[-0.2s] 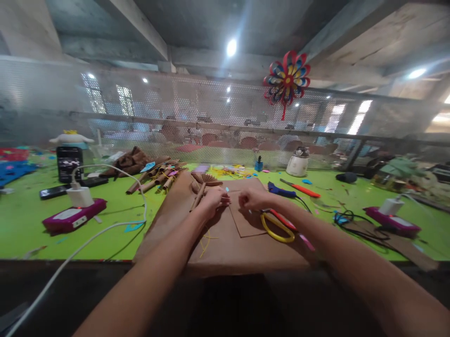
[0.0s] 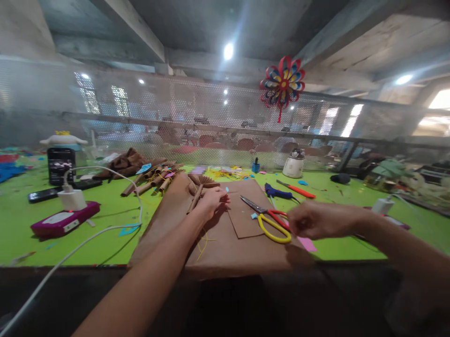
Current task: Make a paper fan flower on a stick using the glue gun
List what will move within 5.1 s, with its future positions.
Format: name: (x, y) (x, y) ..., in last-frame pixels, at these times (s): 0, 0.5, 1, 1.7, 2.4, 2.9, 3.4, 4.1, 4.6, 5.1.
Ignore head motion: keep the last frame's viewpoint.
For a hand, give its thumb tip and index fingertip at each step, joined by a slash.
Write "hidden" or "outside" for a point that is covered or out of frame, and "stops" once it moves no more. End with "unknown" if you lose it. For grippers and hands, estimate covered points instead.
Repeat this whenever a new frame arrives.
light blue paper flower cutout: (227, 190) (231, 196) (239, 193) (242, 193) (245, 194) (244, 194) stops
left hand: (229, 191)/(226, 194) (234, 200)/(230, 202) (240, 197)/(236, 200) (243, 196)/(243, 198) (247, 199)/(246, 202) (245, 195)/(246, 201) (247, 201)/(243, 201) (241, 194)/(240, 199) (246, 198)/(242, 199) (241, 193)/(241, 197)
right hand: (298, 234)/(294, 238) (251, 215)/(248, 218) (264, 207)/(264, 211) (245, 193)/(237, 192) (246, 196)/(245, 197) (246, 197)/(244, 194) (242, 196)/(244, 199) (241, 200)/(244, 203) (242, 195)/(242, 199) (243, 197)/(244, 199)

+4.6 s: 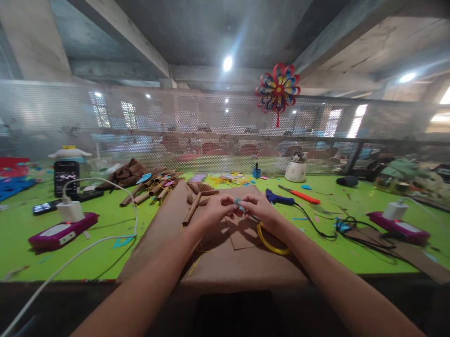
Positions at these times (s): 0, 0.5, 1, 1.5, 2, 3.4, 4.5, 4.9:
left hand: (242, 206)/(239, 207) (237, 202)/(237, 205) (237, 198)/(237, 206) (239, 210)/(235, 208) (244, 210)/(241, 211) (238, 203)/(235, 206) stops
right hand: (239, 203)/(240, 207) (239, 205)/(240, 207) (239, 206)/(246, 211) (240, 204)/(244, 209) (243, 198)/(244, 206) (240, 200)/(243, 208) (243, 197)/(240, 211) (248, 191)/(242, 211)

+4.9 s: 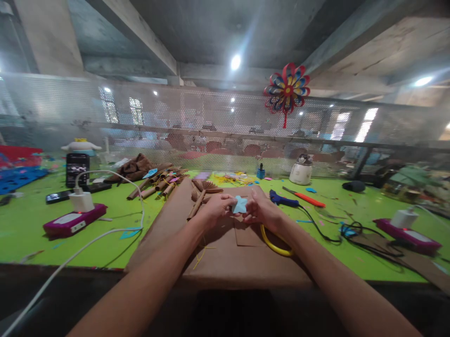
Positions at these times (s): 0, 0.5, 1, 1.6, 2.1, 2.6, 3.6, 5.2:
light blue paper flower cutout: (240, 205) (242, 201) (242, 203) (242, 207) (241, 206) (252, 197) (240, 216) (240, 216)
brown paper fan flower on a stick: (201, 196) (201, 196) (201, 196) (201, 196) (201, 196) (210, 192) (200, 188) hidden
left hand: (240, 202)/(237, 205) (241, 202)/(239, 204) (240, 204)/(239, 207) (243, 206)/(239, 208) (241, 206)/(237, 208) (212, 184)/(212, 188) (221, 201)/(220, 204) unknown
right hand: (253, 191)/(246, 209) (243, 204)/(244, 211) (244, 205)/(245, 210) (243, 206)/(244, 210) (249, 193)/(247, 207) (253, 195)/(256, 201) (242, 210)/(246, 215) (241, 211)/(245, 215)

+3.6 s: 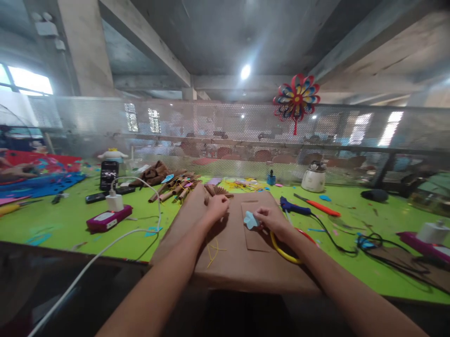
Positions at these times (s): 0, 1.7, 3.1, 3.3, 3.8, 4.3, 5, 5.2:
light blue paper flower cutout: (250, 220) (250, 220) (257, 207) (252, 205) (243, 206) (245, 206) (244, 200) (245, 200)
brown paper fan flower on a stick: (213, 192) hidden (261, 182) (255, 181) (242, 185) (243, 185) (240, 179) (240, 179)
blue glue gun: (293, 207) (293, 207) (293, 207) (293, 207) (286, 203) (305, 190) (266, 194) (266, 193)
right hand: (252, 214)/(256, 219) (252, 215)/(255, 219) (256, 203)/(258, 202) (257, 202)/(258, 205) (296, 208)/(293, 207) (311, 193)/(309, 187) (264, 202)/(259, 204) (265, 201)/(261, 206)

